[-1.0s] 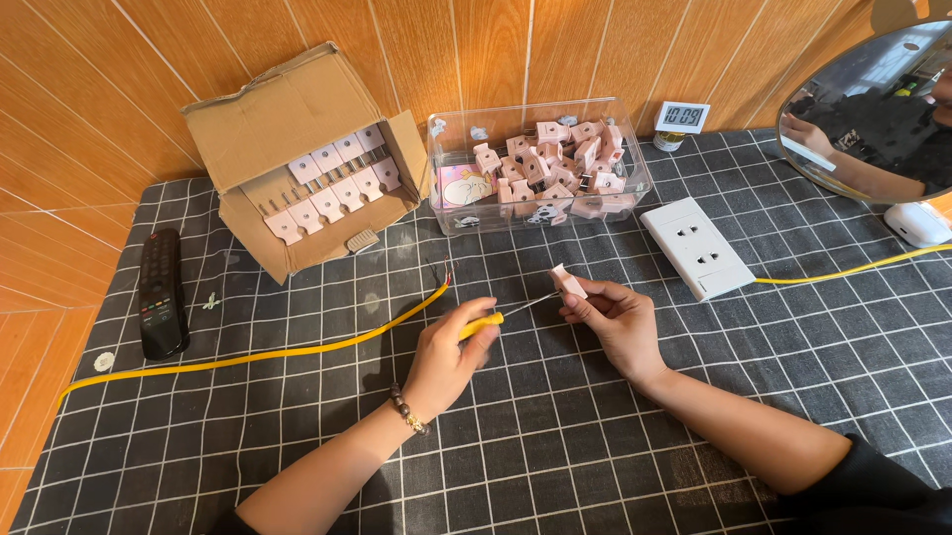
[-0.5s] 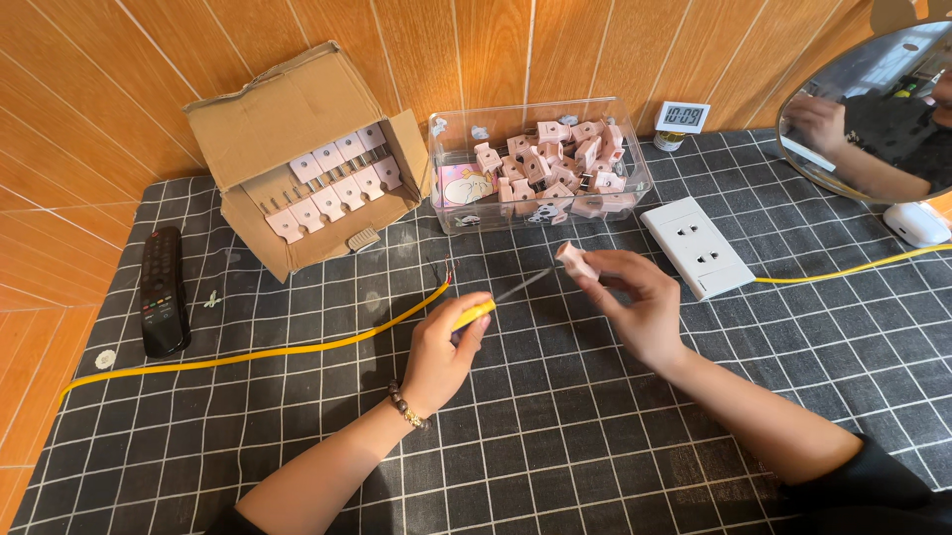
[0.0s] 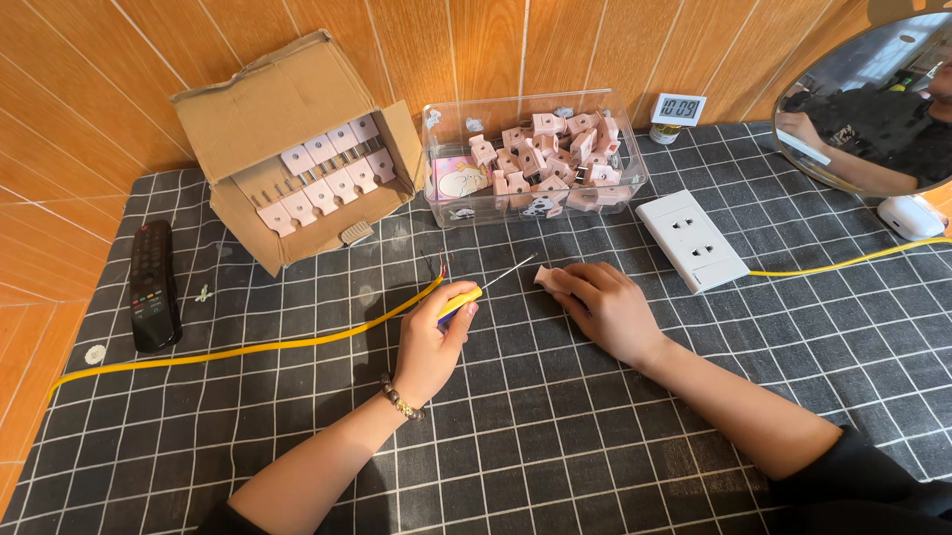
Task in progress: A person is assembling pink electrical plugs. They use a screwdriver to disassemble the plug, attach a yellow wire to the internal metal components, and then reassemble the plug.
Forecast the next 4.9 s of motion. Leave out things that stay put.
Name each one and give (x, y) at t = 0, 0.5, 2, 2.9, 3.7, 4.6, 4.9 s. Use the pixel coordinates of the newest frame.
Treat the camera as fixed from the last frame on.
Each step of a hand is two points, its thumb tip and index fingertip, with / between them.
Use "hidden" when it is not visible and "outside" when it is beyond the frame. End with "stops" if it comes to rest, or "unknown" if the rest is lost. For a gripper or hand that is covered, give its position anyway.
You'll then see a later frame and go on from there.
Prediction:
yellow-handled screwdriver: (476, 293) (480, 299) (494, 311) (487, 306) (489, 308) (487, 305) (481, 297)
pink electrical plug: (550, 279) (564, 271) (561, 274) (560, 275) (560, 276) (579, 248) (577, 265)
left hand: (472, 306)/(475, 287) (476, 310)/(477, 288) (484, 329)/(498, 313) (478, 313)/(488, 291) (483, 318)/(491, 299) (470, 307)/(478, 291) (464, 301)/(472, 286)
right hand: (561, 290)/(557, 277) (581, 266)/(561, 265) (580, 273)/(567, 273) (569, 278)/(562, 271) (568, 277)/(563, 268) (586, 253)/(592, 234) (578, 280)/(588, 245)

